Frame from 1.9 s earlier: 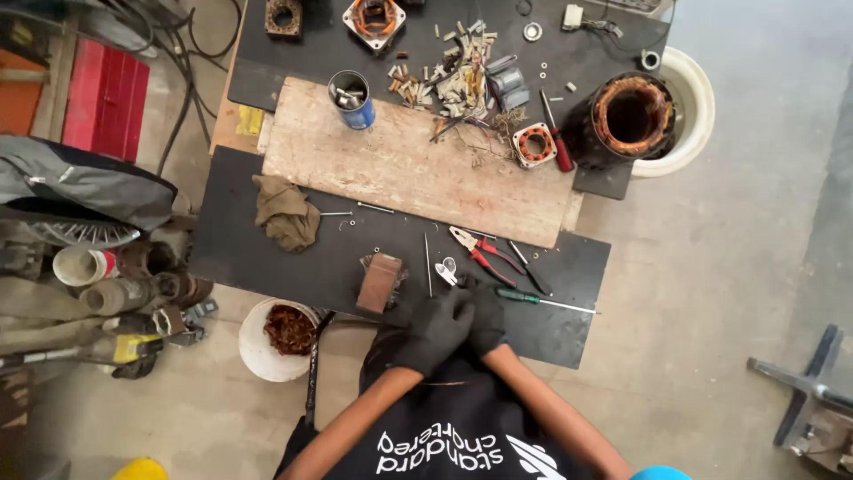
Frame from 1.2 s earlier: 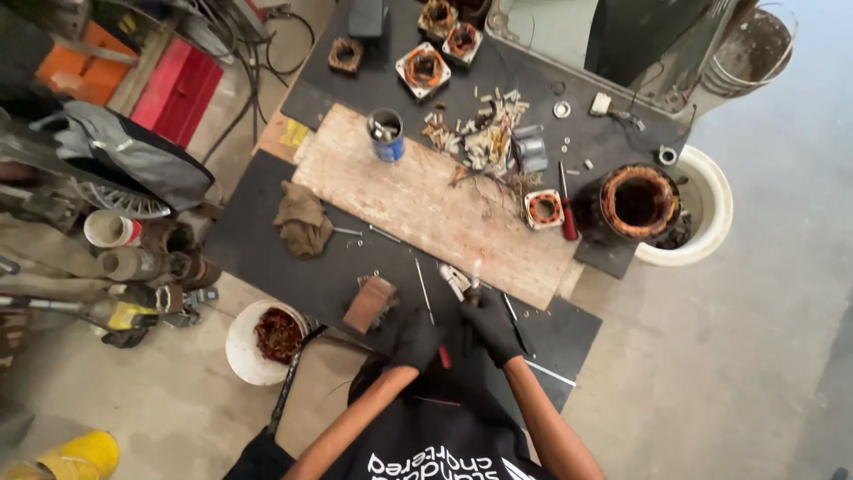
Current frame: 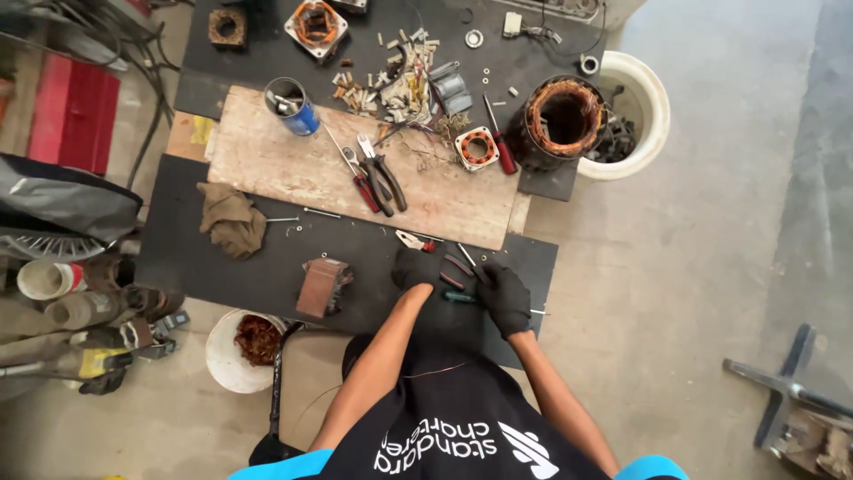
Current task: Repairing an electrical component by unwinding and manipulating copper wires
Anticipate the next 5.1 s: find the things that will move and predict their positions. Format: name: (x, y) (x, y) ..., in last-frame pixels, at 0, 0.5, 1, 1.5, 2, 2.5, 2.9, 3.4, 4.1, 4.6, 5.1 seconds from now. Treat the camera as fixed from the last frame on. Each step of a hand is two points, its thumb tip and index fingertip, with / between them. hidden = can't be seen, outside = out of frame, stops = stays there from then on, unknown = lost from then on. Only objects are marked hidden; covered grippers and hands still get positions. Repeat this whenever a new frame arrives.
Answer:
red-handled pliers: (426, 249) (417, 250) (332, 204) (344, 190) stops
short black-handled tool: (475, 265) (414, 191) (398, 184) stops
green-handled screwdriver: (476, 300) (476, 300) (476, 300) (482, 296) (464, 207) (412, 168) (418, 173) stops
rusty brown stator core: (323, 287) (323, 287) (323, 287) (323, 287) (323, 287) (323, 287) (323, 287) (324, 282) (436, 265) (431, 260) (431, 260)
thin copper wire: (437, 371) (437, 371) (437, 371) (437, 371) (437, 371) (437, 371) (437, 371) (437, 371) (437, 371) (437, 371) (484, 389)
left hand: (443, 244)/(412, 254) (423, 240)/(405, 250) (352, 200)/(334, 199) (345, 203)/(332, 189) (307, 263)/(298, 246) (331, 235)/(324, 220) (295, 223)/(287, 215) (302, 267)/(312, 270) (421, 265)/(422, 252) (387, 289)/(381, 285) (380, 286)/(381, 277)
right hand: (477, 283)/(484, 267) (419, 207)/(423, 189) (490, 262)/(492, 283) (459, 293)/(470, 305) (465, 223)/(474, 210) (425, 187)/(424, 162) (425, 268)/(431, 267) (298, 319)/(313, 299) (425, 288)/(442, 266) (441, 298)/(443, 291) (445, 269)/(455, 263)

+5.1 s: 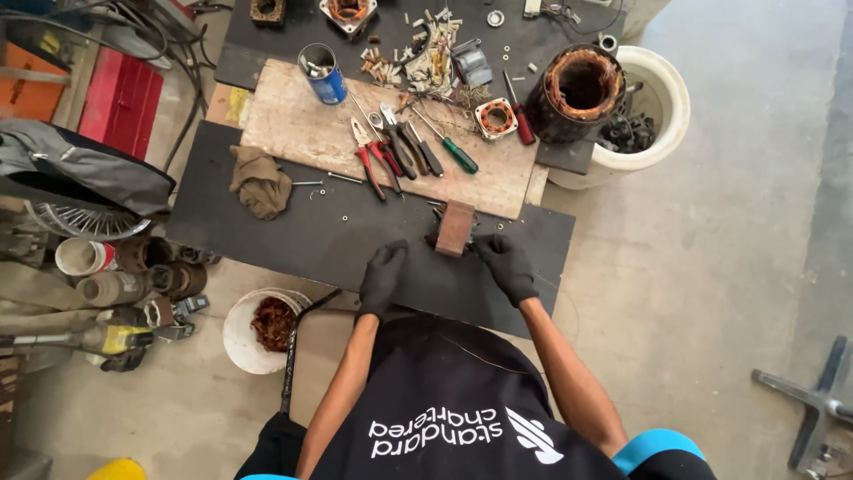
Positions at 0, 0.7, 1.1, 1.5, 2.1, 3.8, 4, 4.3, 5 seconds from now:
thin copper wire: (500, 365) (506, 360) (553, 272) (600, 459) (614, 308) (567, 305) (412, 240) (608, 322) (603, 211)
left hand: (403, 249)/(404, 244) (425, 223)/(430, 217) (416, 218)/(416, 210) (612, 335)/(640, 316) (419, 138)/(429, 151) (399, 234)/(428, 208) (629, 351)/(671, 296) (597, 344)/(616, 333) (542, 254)/(566, 255)
right hand: (466, 239)/(476, 236) (479, 244)/(487, 242) (642, 296)/(649, 294) (670, 339)/(678, 329) (819, 470)/(827, 470) (755, 443)/(762, 436) (660, 351)/(666, 340) (677, 362)/(676, 350) (585, 313)/(598, 291)

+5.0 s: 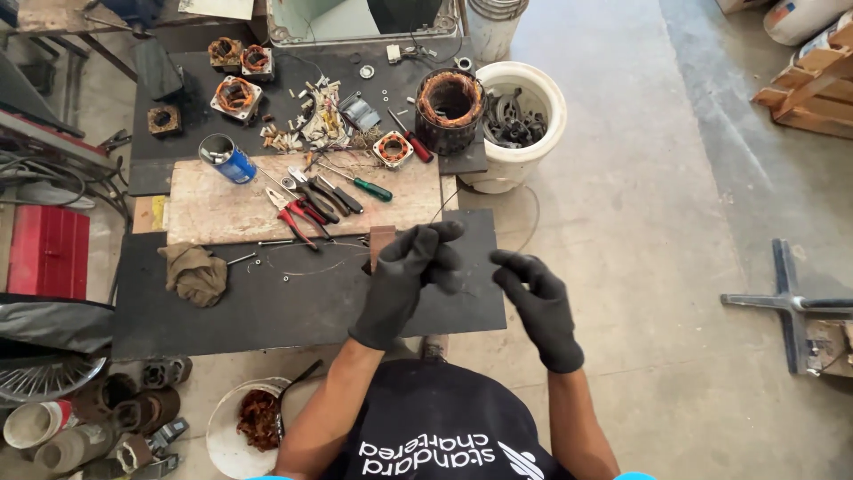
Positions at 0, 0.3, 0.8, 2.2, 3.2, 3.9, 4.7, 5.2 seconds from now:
thin copper wire: (493, 189) (459, 273) (458, 284) (453, 280) (575, 228) (470, 292) (442, 281) (438, 303)
left hand: (429, 231)/(454, 227) (465, 233)/(477, 220) (466, 251)/(481, 244) (436, 205)/(454, 211) (494, 300)/(503, 280) (439, 248)/(448, 243) (470, 291)/(484, 303) (414, 216)/(413, 231)
right hand: (494, 273)/(498, 251) (459, 292)/(456, 280) (452, 308)/(454, 314) (469, 325)/(460, 304) (536, 281)/(520, 289) (499, 327)/(496, 346) (458, 318)/(452, 320) (458, 349)/(461, 367)

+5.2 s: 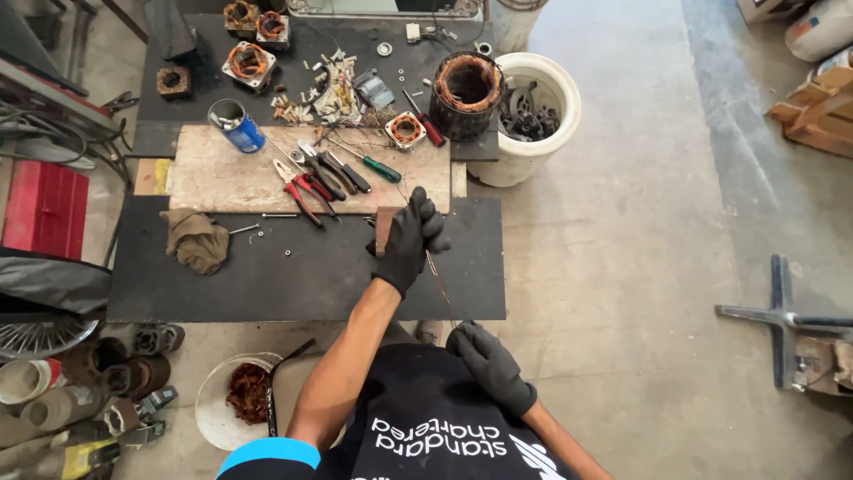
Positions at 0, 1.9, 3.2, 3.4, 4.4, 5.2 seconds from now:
thin copper wire: (440, 287) (709, 376) (472, 146) (443, 151) (728, 124) (665, 128)
left hand: (422, 197)/(419, 213) (507, 263)/(490, 271) (445, 157)/(455, 130) (436, 151)/(461, 137) (510, 214)/(528, 200) (528, 227)/(526, 207)
right hand: (456, 333)/(457, 351) outside (466, 183)/(463, 175) (466, 190)/(458, 176) (677, 171)/(664, 180) (614, 169)/(588, 189)

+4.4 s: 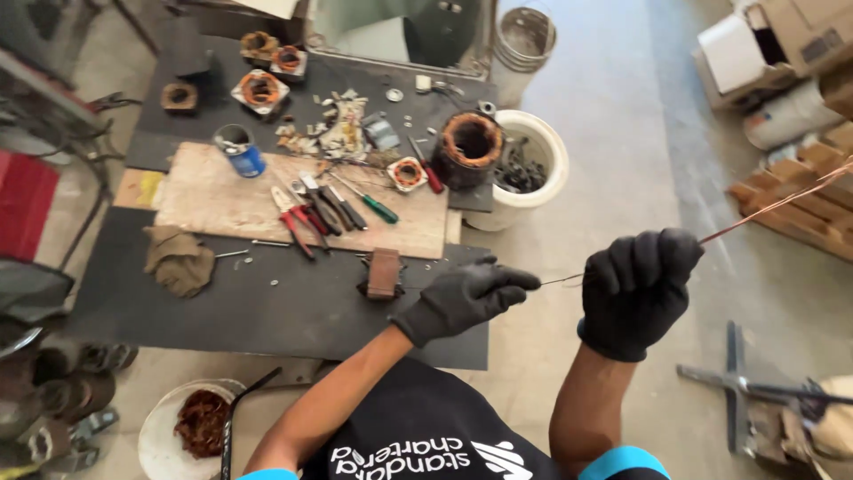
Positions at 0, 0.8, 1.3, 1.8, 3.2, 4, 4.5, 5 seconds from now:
thin copper wire: (726, 229) (671, 225) (446, 297) (434, 302) (437, 265) (464, 353) (445, 316) (434, 321)
left hand: (517, 281)/(534, 269) (534, 296)/(531, 275) (456, 237)/(491, 231) (433, 214)/(448, 243) (337, 144)/(375, 144) (455, 336)/(453, 340) (475, 370)/(483, 354) (481, 362)/(473, 358)
right hand: (679, 264)/(665, 269) (621, 254)/(595, 269) (441, 328)/(431, 344) (439, 327)/(432, 337) (488, 342)/(476, 348) (476, 381)/(462, 387) (486, 372)/(480, 374) (482, 361)/(486, 349)

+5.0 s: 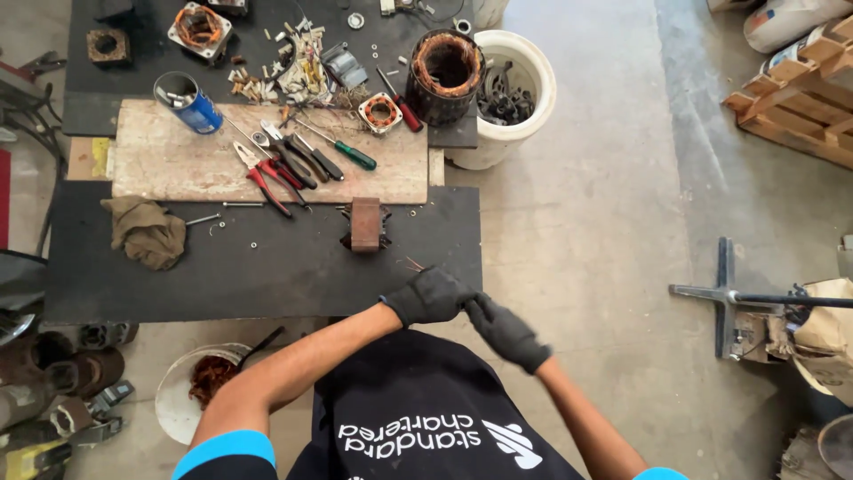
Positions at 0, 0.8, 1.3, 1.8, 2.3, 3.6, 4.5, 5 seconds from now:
thin copper wire: (420, 268) (460, 274) (455, 228) (422, 214) (428, 233) (405, 222) (389, 212) (398, 211)
left hand: (470, 304)/(462, 300) (423, 268)/(424, 266) (434, 252)/(447, 241) (420, 237)/(414, 240) (416, 240)/(422, 235) (399, 211)/(398, 190) (381, 210)/(375, 205) (387, 224)/(381, 200)
right hand: (470, 303)/(475, 291) (494, 294)/(493, 302) (488, 217)/(477, 218) (433, 220)/(427, 208) (441, 191)/(435, 210) (402, 220)/(401, 224) (400, 215)/(388, 212) (409, 220)/(399, 212)

